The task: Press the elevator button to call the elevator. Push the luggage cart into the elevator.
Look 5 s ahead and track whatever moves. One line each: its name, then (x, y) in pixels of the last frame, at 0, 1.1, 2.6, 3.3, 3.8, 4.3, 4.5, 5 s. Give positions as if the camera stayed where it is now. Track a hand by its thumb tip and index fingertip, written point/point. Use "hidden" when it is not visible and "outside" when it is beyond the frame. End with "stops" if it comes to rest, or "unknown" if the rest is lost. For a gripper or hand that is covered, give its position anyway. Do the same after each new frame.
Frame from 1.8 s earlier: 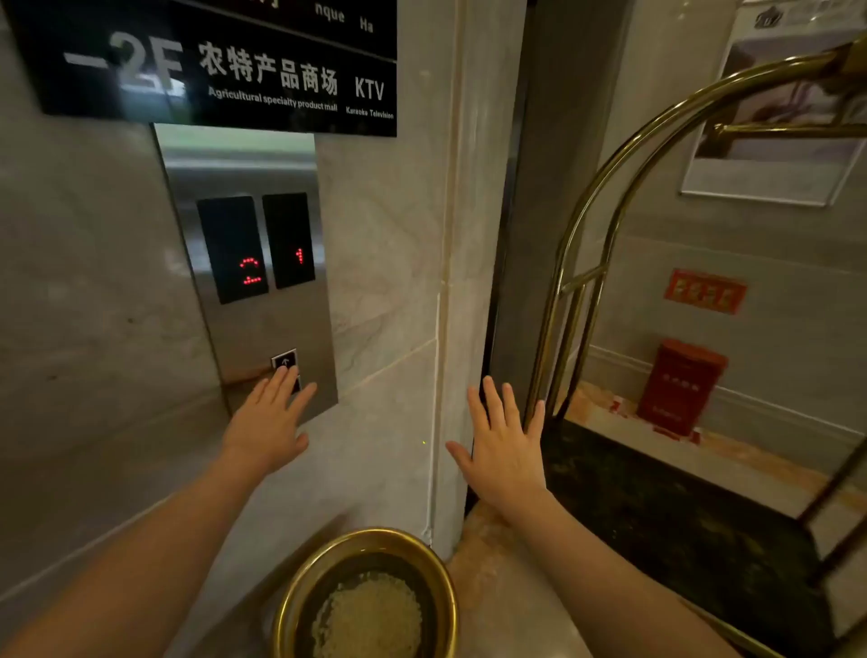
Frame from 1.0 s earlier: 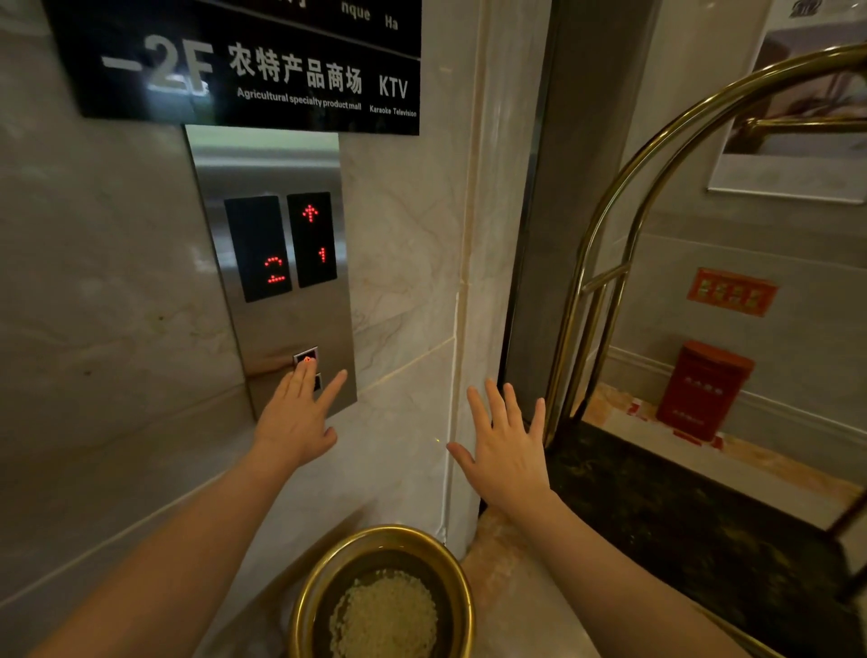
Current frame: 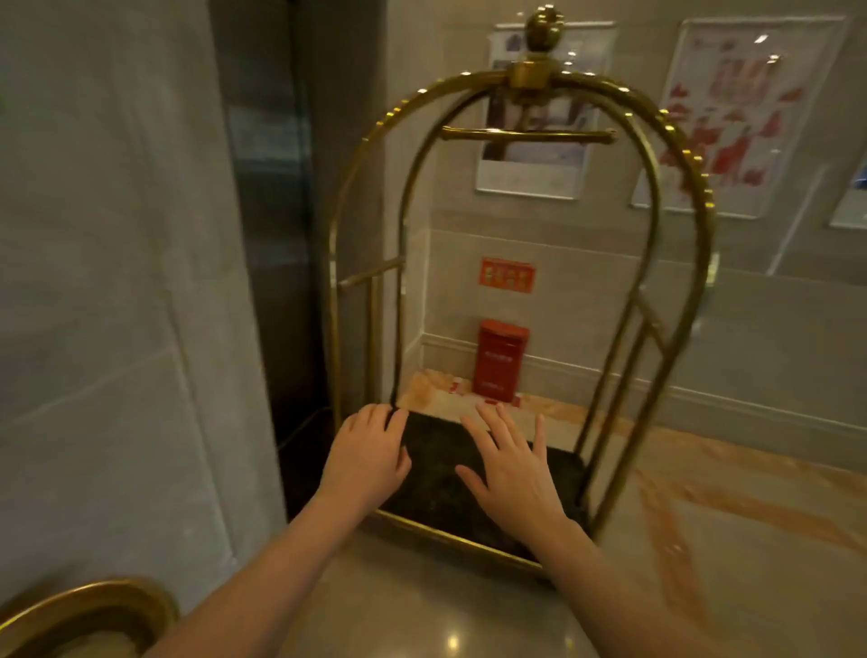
brass luggage cart with dark platform: (494, 366) (494, 366) (513, 380) (453, 366) (405, 354) (364, 347) (351, 343) (319, 335)
left hand: (404, 455)/(402, 419) (742, 348)/(737, 330) (653, 349)/(647, 336) (566, 327)/(566, 319) (501, 317)/(499, 308) (447, 297)/(441, 295) (431, 296)/(425, 291) (387, 288)/(382, 284)
right hand: (457, 462)/(464, 412) (740, 341)/(735, 317) (631, 311)/(624, 311) (563, 297)/(560, 294) (508, 283)/(503, 282) (460, 279)/(456, 277) (446, 277)/(439, 276) (408, 269)/(403, 268)

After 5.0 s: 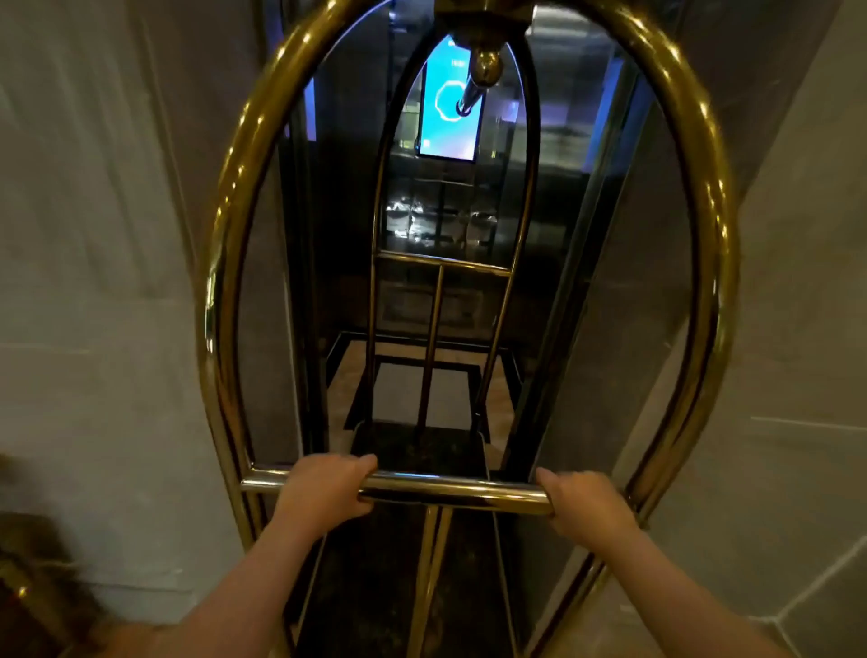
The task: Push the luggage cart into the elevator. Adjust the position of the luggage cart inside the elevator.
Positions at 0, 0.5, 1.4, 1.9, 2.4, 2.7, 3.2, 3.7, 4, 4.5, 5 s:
brass luggage cart with dark platform: (428, 454) (434, 406) (438, 353) (438, 333) (439, 316) (441, 307) (443, 290) (444, 279) stops
left hand: (373, 498)/(372, 479) (385, 422)/(385, 411) (397, 335)/(395, 318) (409, 313)/(402, 302) (414, 298)/(409, 284) (415, 287)/(412, 276) (418, 272)/(416, 261) (419, 259)/(419, 250) (417, 257)/(418, 250) (417, 261)/(418, 254) (419, 249)/(418, 244)
right hand: (538, 501)/(533, 486) (520, 429)/(517, 417) (508, 347)/(501, 343) (502, 326)/(496, 321) (497, 310)/(491, 302) (492, 296)/(488, 291) (490, 278)/(486, 275) (486, 265)/(482, 262) (484, 260)/(480, 258) (485, 267)/(481, 261) (487, 270)/(483, 261)

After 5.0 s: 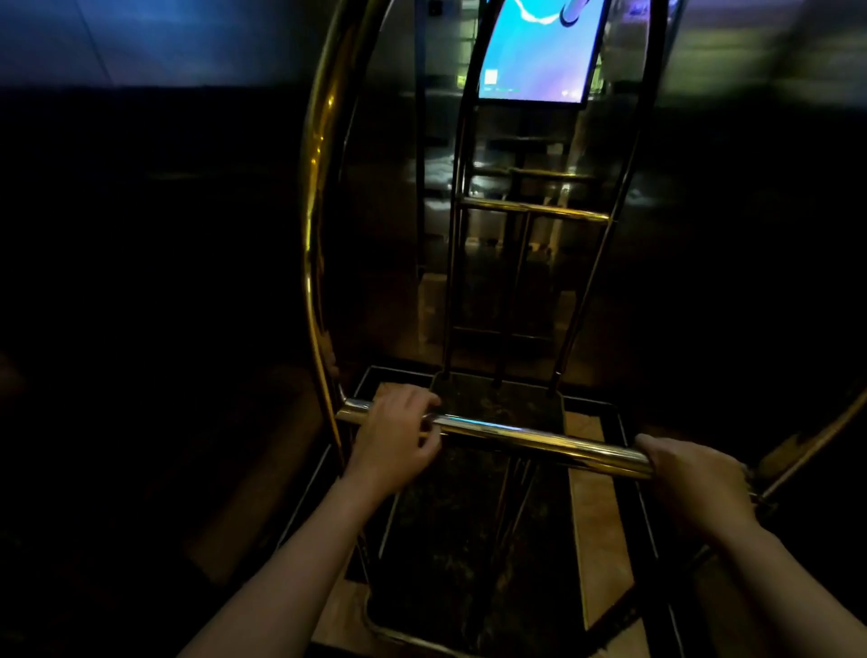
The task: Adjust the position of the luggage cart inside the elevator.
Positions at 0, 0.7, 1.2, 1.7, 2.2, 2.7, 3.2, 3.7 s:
brass luggage cart with dark platform: (512, 434) (525, 431) (536, 444) (533, 446) (529, 438) (530, 445) (532, 446) (532, 456)
left hand: (439, 427)/(440, 403) (338, 294)/(333, 306) (332, 301)/(330, 314) (326, 305)/(325, 316) (327, 302)/(329, 315) (323, 300)/(323, 314) (330, 304)/(326, 311) (332, 310)/(323, 313)
right hand: (657, 494)/(647, 473) outside (836, 354)/(856, 363) (846, 352)/(866, 363) (837, 343)/(854, 354) (845, 350)/(860, 361) (842, 346)/(859, 355) (839, 351)/(861, 363)

